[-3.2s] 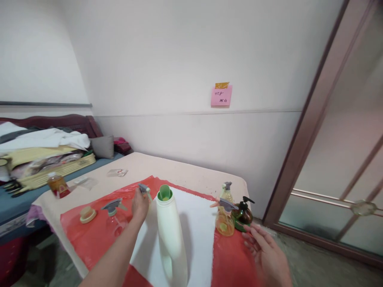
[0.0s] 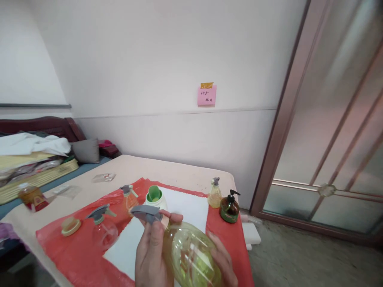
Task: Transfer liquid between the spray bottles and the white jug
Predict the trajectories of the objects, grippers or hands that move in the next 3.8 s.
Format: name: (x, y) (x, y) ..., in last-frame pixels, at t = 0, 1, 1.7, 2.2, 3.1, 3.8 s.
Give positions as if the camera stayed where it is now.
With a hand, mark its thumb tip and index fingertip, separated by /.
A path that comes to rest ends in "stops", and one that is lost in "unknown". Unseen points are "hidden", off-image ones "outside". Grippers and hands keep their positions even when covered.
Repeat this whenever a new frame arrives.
round yellow spray bottle with peach trigger: (189, 254) (184, 212) (162, 197) (150, 179) (186, 210) (196, 228)
left hand: (156, 218)/(165, 216) (67, 225)/(85, 216) (78, 219)/(94, 214) (69, 222)/(85, 216) (70, 225)/(88, 215) (114, 217)/(125, 209)
right hand: (202, 268)/(203, 245) (184, 226)/(195, 200) (169, 209)/(156, 182) (140, 180)/(148, 167) (191, 216)/(198, 203) (210, 234)/(206, 218)

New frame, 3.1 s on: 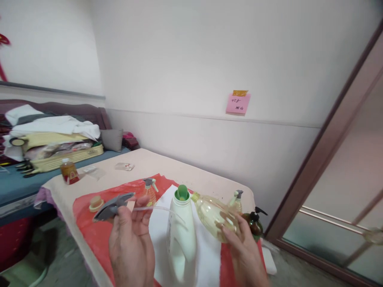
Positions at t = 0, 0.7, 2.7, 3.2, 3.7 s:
round yellow spray bottle with peach trigger: (215, 217) (226, 238) (180, 234) (157, 213) (156, 210)
left hand: (124, 204)/(134, 199) (159, 207)/(165, 201) (166, 207)/(165, 206) (158, 198)/(157, 198) (156, 201)/(152, 199)
right hand: (226, 225)/(229, 212) (245, 249)/(235, 230) (235, 252)/(219, 237) (242, 238)/(232, 237) (278, 227)/(276, 227)

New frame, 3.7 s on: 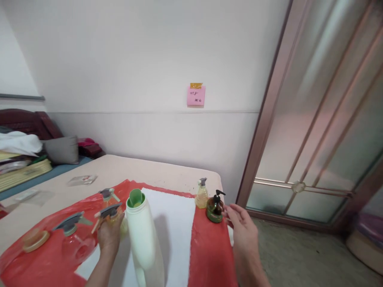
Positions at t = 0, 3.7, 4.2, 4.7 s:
round yellow spray bottle with peach trigger: (120, 223) (109, 230) stops
dark green pump bottle: (215, 209) (173, 264) (173, 261) (178, 252)
left hand: (118, 213)/(113, 213) (133, 236)/(146, 219) (139, 249)/(147, 222) (70, 236)/(67, 234)

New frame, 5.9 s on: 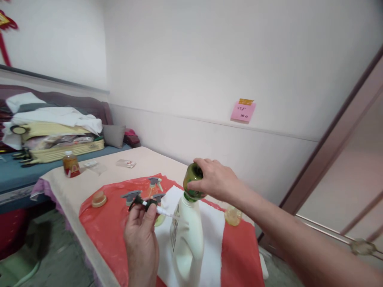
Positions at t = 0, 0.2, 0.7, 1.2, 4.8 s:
dark green pump bottle: (193, 182) (196, 178) (218, 201) (228, 244) (146, 231)
left hand: (153, 202)/(147, 199) (153, 201)/(147, 197) (158, 202)/(151, 199) (179, 208)/(173, 205) (145, 216)/(124, 209)
right hand: (191, 183)/(195, 170) (188, 175)/(195, 165) (224, 202)/(230, 186) (250, 246)/(236, 227) (240, 247)/(230, 250)

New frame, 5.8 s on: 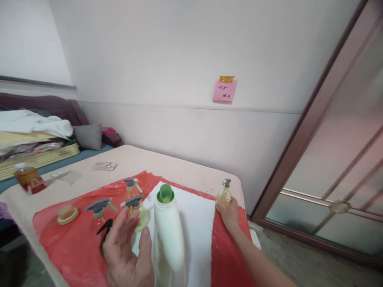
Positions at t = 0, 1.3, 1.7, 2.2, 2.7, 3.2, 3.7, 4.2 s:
ribbed yellow spray bottle with green trigger: hidden outside outside outside (215, 241) (188, 212) (161, 181) (165, 179)
left hand: (148, 224)/(124, 213) (186, 245)/(188, 235) (183, 249)/(184, 237) (159, 243)/(162, 228) (82, 234)/(102, 222) (88, 229)/(102, 221) (80, 232)/(96, 223) (75, 233)/(93, 224)

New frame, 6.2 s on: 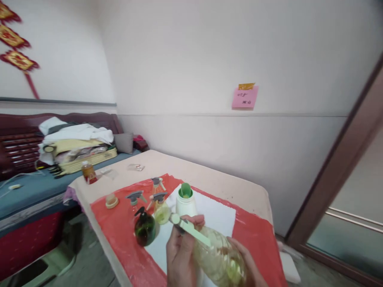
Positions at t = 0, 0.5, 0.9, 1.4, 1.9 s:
ribbed yellow spray bottle with green trigger: (218, 257) (199, 255) (157, 230) (162, 226) (165, 222)
white jug with green spout: (187, 207) (187, 207) (187, 207) (195, 225) (218, 215)
left hand: (188, 227)/(190, 221) (176, 221)/(183, 218) (138, 209)/(141, 206) (165, 208)/(164, 208) (169, 209)/(168, 208)

